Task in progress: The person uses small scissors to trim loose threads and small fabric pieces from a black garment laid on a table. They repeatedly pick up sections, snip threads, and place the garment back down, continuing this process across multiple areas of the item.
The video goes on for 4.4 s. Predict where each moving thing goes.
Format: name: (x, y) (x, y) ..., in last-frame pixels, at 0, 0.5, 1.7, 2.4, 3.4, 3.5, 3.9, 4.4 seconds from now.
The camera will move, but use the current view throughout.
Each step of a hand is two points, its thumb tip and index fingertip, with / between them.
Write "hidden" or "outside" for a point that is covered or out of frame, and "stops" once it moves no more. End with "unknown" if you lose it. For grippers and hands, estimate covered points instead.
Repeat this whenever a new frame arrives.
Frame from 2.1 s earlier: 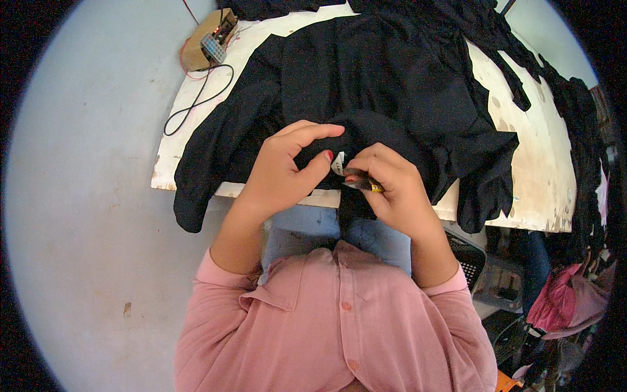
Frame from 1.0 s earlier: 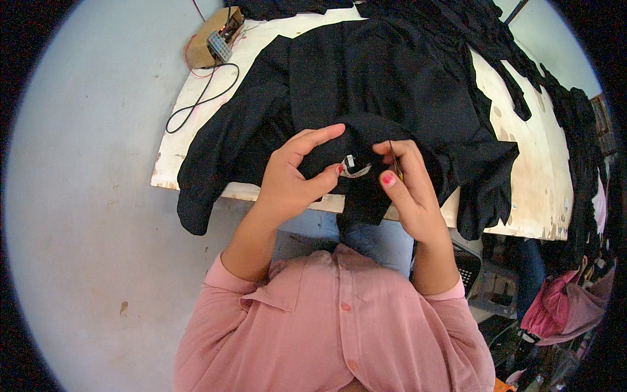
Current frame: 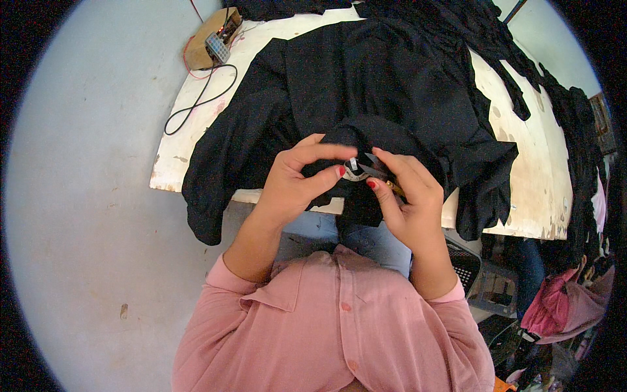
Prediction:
small black and yellow thread scissors: (380, 176) (375, 197) (373, 174) (425, 161) (424, 157) (423, 156) (413, 165) (429, 133)
left hand: (339, 173)/(347, 145) (343, 168)/(344, 147) (348, 170)/(350, 146) (316, 154)/(329, 145) (370, 182)/(375, 164) (371, 183)/(375, 164) (371, 179)/(368, 170) (368, 175)/(357, 172)
right hand: (375, 179)/(376, 154) (366, 198)/(364, 173) (371, 182)/(373, 156) (396, 158)/(406, 144) (405, 146)/(402, 141) (403, 147)/(401, 140) (390, 152)/(399, 133) (407, 150)/(420, 118)

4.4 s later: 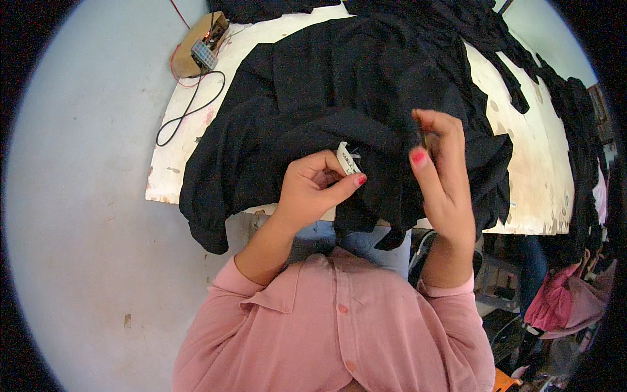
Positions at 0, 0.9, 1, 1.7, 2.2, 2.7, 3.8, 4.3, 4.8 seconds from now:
small black and yellow thread scissors: (421, 137) (383, 162) (383, 161) (383, 162) (375, 165) (416, 173) (435, 165) (434, 149) (381, 181)
left hand: (359, 181)/(348, 178) (369, 184)/(356, 180) (368, 183)/(356, 179) (369, 184)/(361, 179) (367, 189)/(356, 182) (365, 189)/(355, 183) (349, 155)/(350, 149) (348, 151)/(346, 141) (354, 151)/(352, 135)
right hand: (398, 156)/(411, 121) (396, 174)/(393, 150) (396, 174)/(392, 150) (400, 176)/(389, 151) (392, 180)/(381, 150) (399, 179)/(393, 153) (407, 168)/(408, 163) (410, 148)/(400, 142) (386, 206)/(388, 171)

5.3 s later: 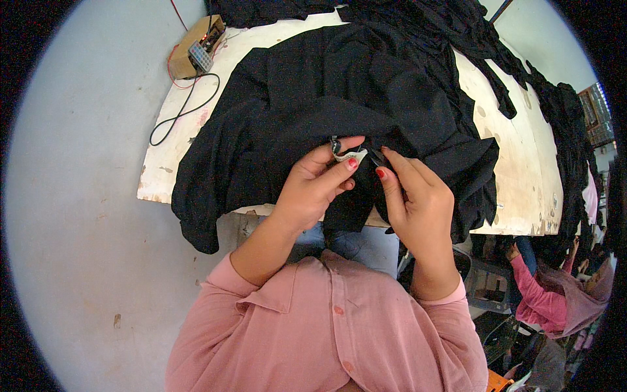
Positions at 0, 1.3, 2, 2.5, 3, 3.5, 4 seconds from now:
black shirt with white label: (339, 120) (342, 120) (353, 119) stops
small black and yellow thread scissors: (379, 160) (414, 154) (412, 118) (423, 151) (398, 184) (380, 195) (413, 184)
left hand: (350, 163)/(356, 140) (345, 166)/(345, 140) (328, 175)/(347, 135) (316, 173)/(338, 129) (336, 147)/(338, 140) (325, 137)/(349, 143) (322, 136)/(348, 142)
right hand: (387, 169)/(389, 152) (397, 159)/(402, 148) (390, 121)/(395, 122) (393, 149)/(404, 120) (371, 176)/(388, 161) (374, 171)/(380, 165) (386, 177)/(392, 167)

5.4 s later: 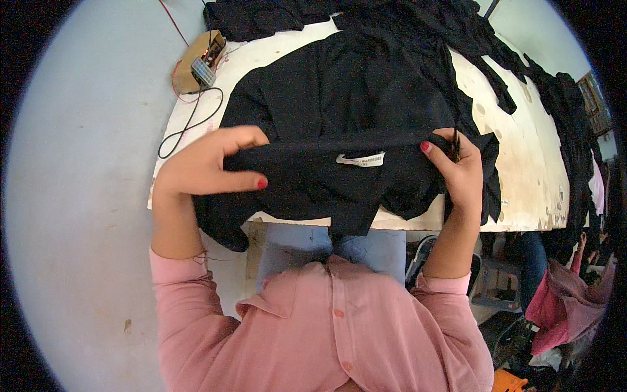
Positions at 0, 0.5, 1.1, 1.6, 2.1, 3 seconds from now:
black shirt with white label: (345, 127) (340, 129) (335, 138) (339, 129) (338, 129) (328, 131)
small black and yellow thread scissors: (456, 147) (360, 246) (354, 248) (462, 127) (340, 109) hidden
left hand: (260, 173)/(260, 148) (277, 184)/(288, 179) (246, 162)/(262, 142) (259, 138)/(247, 125) (284, 131)/(279, 115) (273, 123)/(295, 122)
right hand: (422, 148)/(430, 140) (365, 226)/(357, 211) (354, 239)/(352, 223) (456, 126)/(463, 123) (315, 118)/(327, 90) (362, 220)/(360, 219)

